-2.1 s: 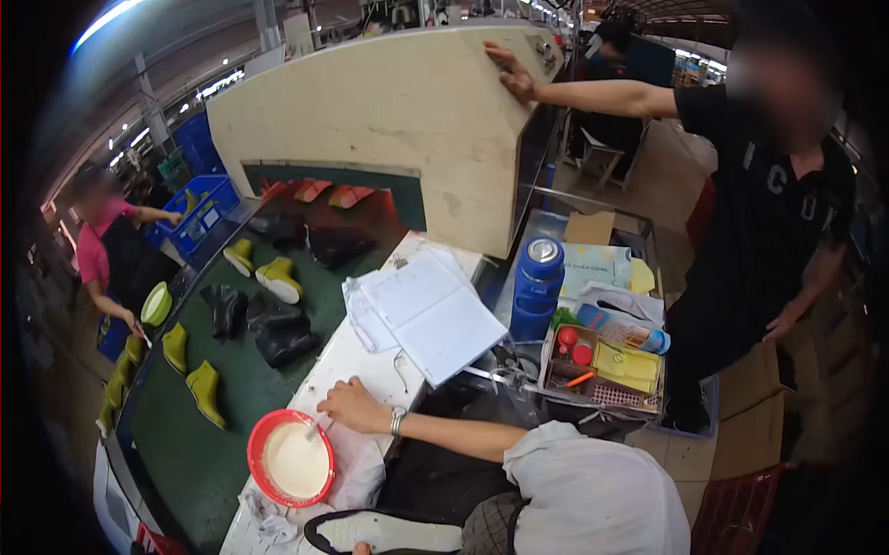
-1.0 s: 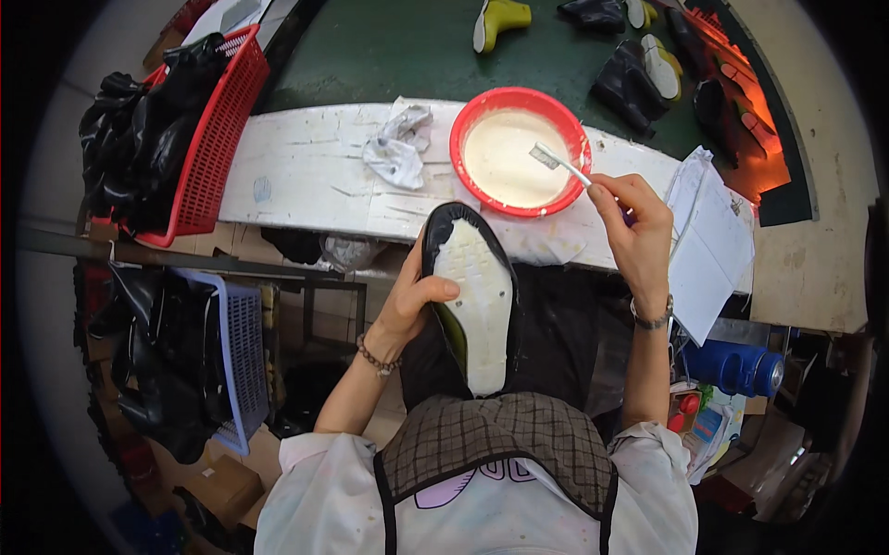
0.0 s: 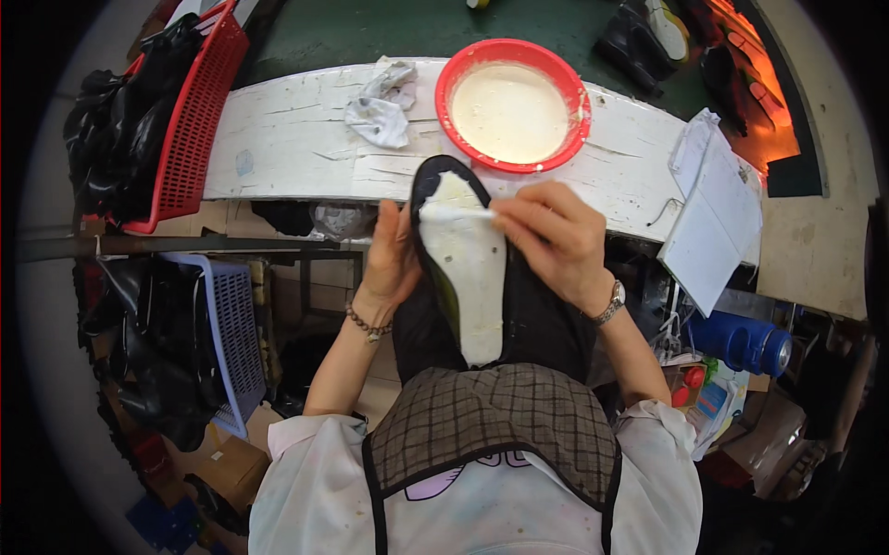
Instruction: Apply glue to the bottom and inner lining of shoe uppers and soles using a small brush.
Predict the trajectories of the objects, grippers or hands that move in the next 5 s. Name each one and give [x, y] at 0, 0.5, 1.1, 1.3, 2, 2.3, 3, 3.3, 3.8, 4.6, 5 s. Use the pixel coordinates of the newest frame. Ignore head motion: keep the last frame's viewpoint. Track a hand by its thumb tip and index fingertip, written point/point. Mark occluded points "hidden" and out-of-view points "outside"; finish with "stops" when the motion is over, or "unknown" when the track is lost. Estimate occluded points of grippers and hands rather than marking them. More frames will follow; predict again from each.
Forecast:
white and purple toothbrush: [483, 214] [492, 263] [508, 342] [542, 273] [566, 142] [528, 166] [539, 170] [535, 127] [560, 86] [497, 213] [597, 207]
black boot with white insole: [463, 261] [450, 259] [447, 259] [442, 260] [410, 187] [426, 175] [428, 157] [448, 174] [443, 245] [463, 321] [443, 301]
left hand: [370, 198]/[443, 187] [380, 214]/[439, 200] [377, 218]/[431, 201] [380, 245]/[427, 223] [324, 154]/[386, 134] [327, 127]/[397, 96] [319, 96]/[403, 66] [349, 106]/[439, 90] [434, 224]/[511, 232] [444, 316]/[491, 357] [446, 303]/[491, 345]
right hand: [503, 222]/[506, 205] [511, 267]/[509, 252] [525, 342]/[522, 329] [559, 278]/[556, 263] [590, 154]/[590, 145] [550, 179]/[552, 161] [555, 190]/[562, 172] [559, 149]/[570, 132] [573, 110]/[541, 96] [527, 213]/[522, 188] [611, 214]/[610, 185]

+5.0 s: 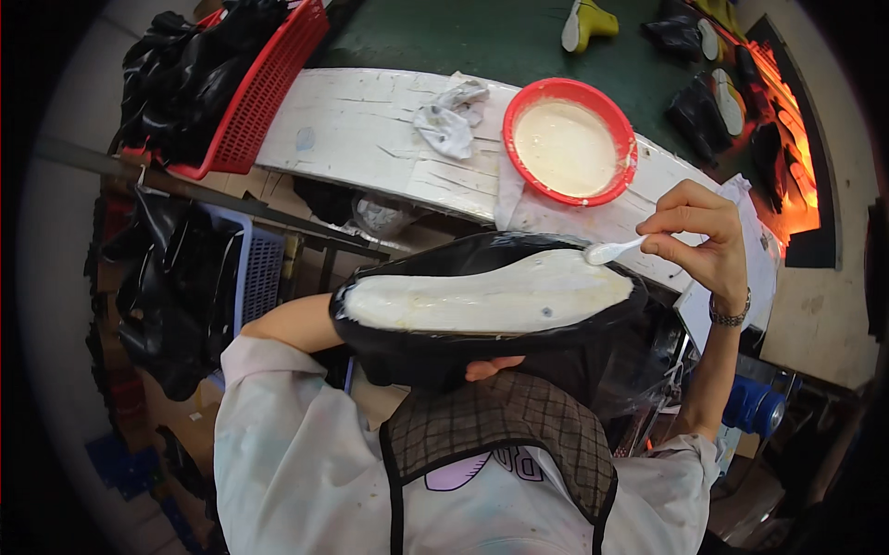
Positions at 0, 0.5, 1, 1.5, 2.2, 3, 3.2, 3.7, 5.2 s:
white and purple toothbrush: [632, 244] [549, 237] [471, 253] [601, 201] [561, 241] [664, 188] [660, 189] [678, 194] [682, 214]
black boot with white insole: [483, 302] [506, 327] [516, 344] [461, 197] [445, 136] [654, 233] [718, 374] [704, 495] hidden
left hand: [487, 304]/[517, 352] [507, 306]/[537, 354] [536, 292]/[565, 347] [422, 127]/[460, 148] [348, 71]/[412, 62] [684, 219]/[678, 188] [761, 318]/[741, 303] [772, 451]/[740, 477] [770, 358]/[749, 367]
right hand: [643, 252]/[646, 227] [572, 233]/[571, 211] [495, 247]/[495, 226] [621, 219]/[618, 206] [573, 252]/[585, 237] [662, 200]/[664, 197] [658, 201]/[663, 196] [661, 204]/[657, 205] [663, 214]/[662, 211]

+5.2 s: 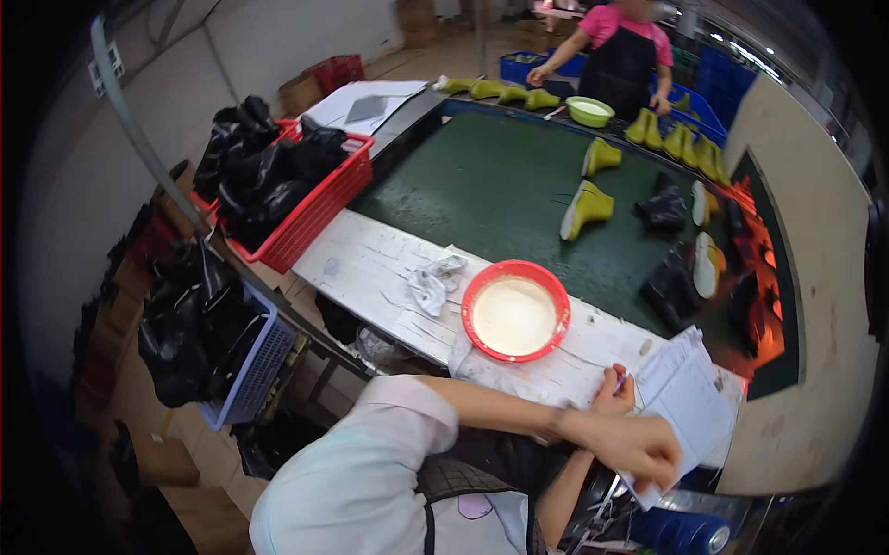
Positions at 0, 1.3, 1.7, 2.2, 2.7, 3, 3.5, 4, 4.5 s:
white and purple toothbrush: [628, 369] [633, 373] [627, 368] [620, 371] [619, 374] [621, 368] [619, 365] [614, 346] [609, 333]
black leather boot upper: hidden [341, 128] [391, 272] [382, 270] [384, 269] [392, 262] [397, 262] [378, 266] [386, 259]
left hand: [670, 481]/[651, 491] [294, 162]/[294, 136] [358, 298]/[357, 280] [349, 295]/[350, 284] [346, 296]/[346, 280] [397, 255]/[363, 228] [418, 247]/[377, 209] [376, 236]/[359, 202] [393, 243]/[388, 209]
right hand: [608, 371]/[609, 368] [627, 381]/[609, 386] [623, 378]/[606, 380] [620, 379]/[600, 379] [621, 380]/[602, 379] [620, 376]/[607, 376] [621, 372]/[599, 384] [618, 355]/[603, 362] [616, 341]/[601, 347]

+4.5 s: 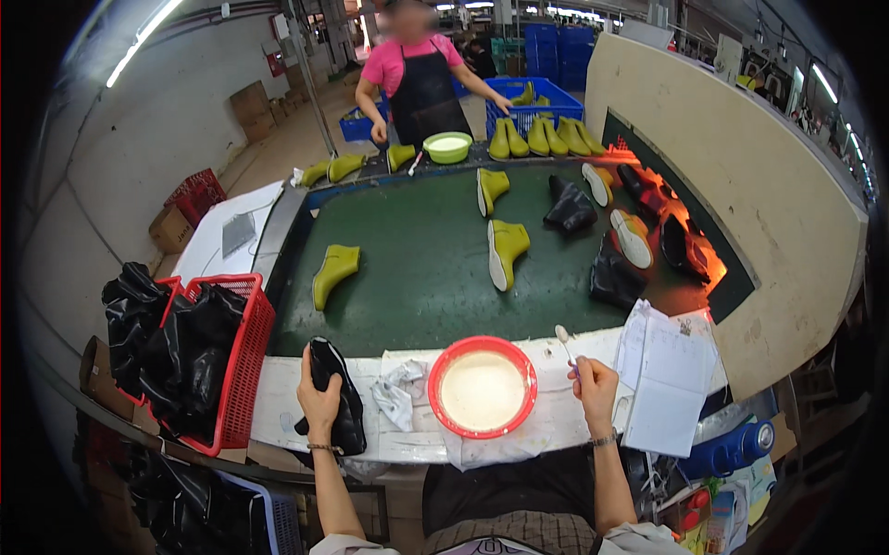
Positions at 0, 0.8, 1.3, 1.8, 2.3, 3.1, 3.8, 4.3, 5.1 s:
white and purple toothbrush: [571, 355] [522, 342] [462, 401] [499, 407] [450, 366] [502, 367] [519, 384] [518, 385] [534, 361]
black leather boot upper: [336, 398] [334, 410] [334, 410] [334, 410] [334, 410] [334, 410] [334, 412] [429, 457] [429, 372]
left hand: [333, 377]/[310, 346] [415, 396]/[406, 361] [468, 398]/[481, 385] [507, 412]/[519, 404] [435, 355]/[455, 343] [397, 405]/[404, 400] [329, 403]/[323, 384] [433, 439]/[431, 434] [413, 351]/[411, 333]
right hand: [581, 358]/[570, 369] [531, 364]/[527, 359] [472, 404]/[457, 396] [507, 398]/[494, 407] [593, 363]/[565, 366] [532, 400]/[522, 399] [531, 386]/[531, 379] [537, 386]/[534, 373] [488, 404]/[495, 377]

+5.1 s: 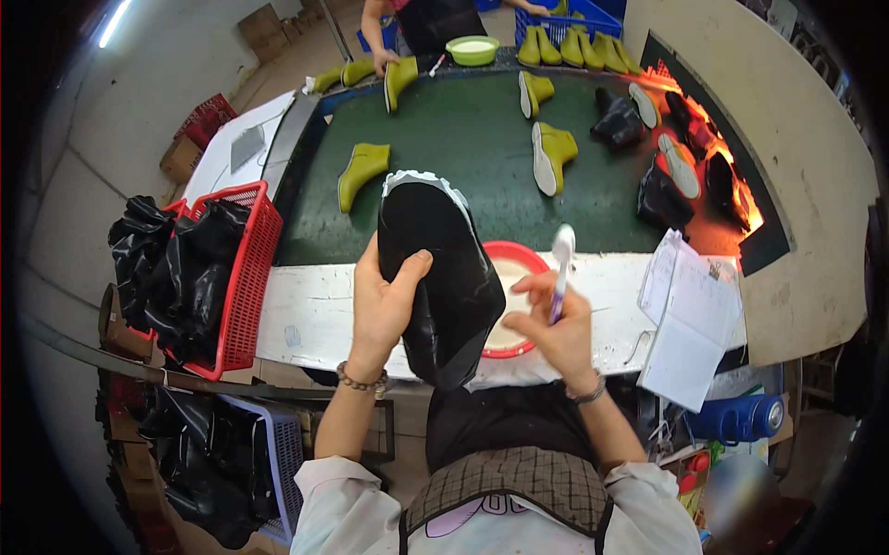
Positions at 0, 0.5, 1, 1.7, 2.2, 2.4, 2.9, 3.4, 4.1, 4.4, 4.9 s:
white and purple toothbrush: [561, 275] [443, 342] [457, 336] [554, 288] [554, 251] [550, 279] [528, 334] [538, 295] [545, 280] [534, 274] [539, 274]
black leather boot upper: [442, 277] [440, 240] [406, 254] [431, 291] [486, 323] [458, 292] [432, 242] [366, 266] [403, 330] [436, 342] [479, 364]
left hand: [423, 253]/[423, 231] [407, 238]/[387, 190] [431, 316]/[360, 274] [428, 352]/[396, 298] [454, 385]/[458, 331] [441, 362]/[423, 303] [438, 308]/[401, 259] [355, 345]/[340, 309] [341, 381]/[339, 338] [352, 371]/[354, 311] [392, 413]/[440, 350]
right hand: [506, 320]/[516, 289] [465, 335]/[446, 303] [458, 346]/[452, 311] [562, 297]/[565, 283] [571, 263]/[575, 251] [562, 289]/[567, 273] [544, 340]/[546, 321] [547, 295]/[553, 293] [557, 288]/[558, 274] [548, 283]/[546, 270] [556, 277]/[554, 263]

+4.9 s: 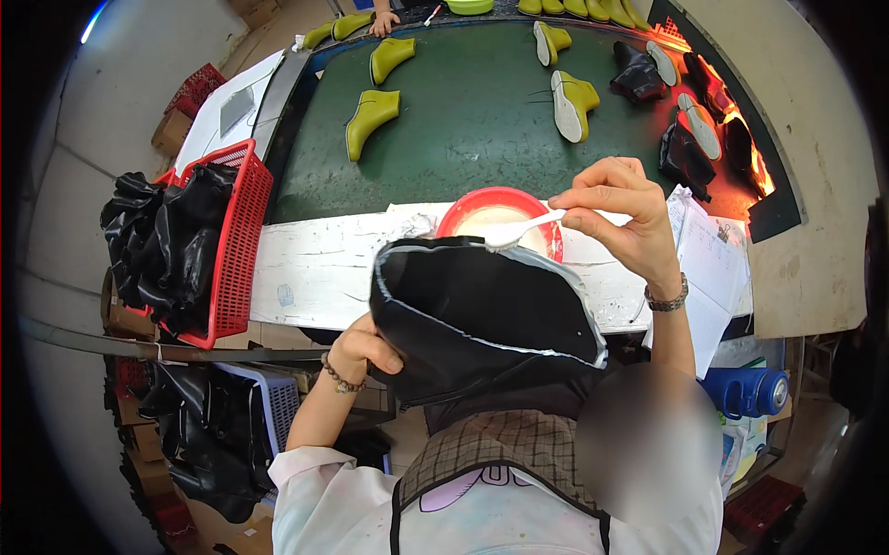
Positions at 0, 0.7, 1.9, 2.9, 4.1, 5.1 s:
white and purple toothbrush: [545, 219] [610, 207] [555, 265] [570, 243] [543, 252] [580, 248]
black leather boot upper: [479, 319] [404, 243] [526, 67] [527, 77] stops
black leather boot upper: hidden hidden hidden [166, 246] [353, 268] [510, 368]
left hand: [386, 373]/[437, 304] [357, 311]/[400, 261] [523, 101]/[511, 58] [170, 266]/[159, 263] [366, 246]/[322, 216] [486, 408]/[502, 353]
right hand: [563, 224]/[561, 207] [612, 198]/[608, 205] [581, 240]/[578, 228] [607, 223]/[592, 225] [550, 257]/[556, 242] [500, 297]/[507, 287]

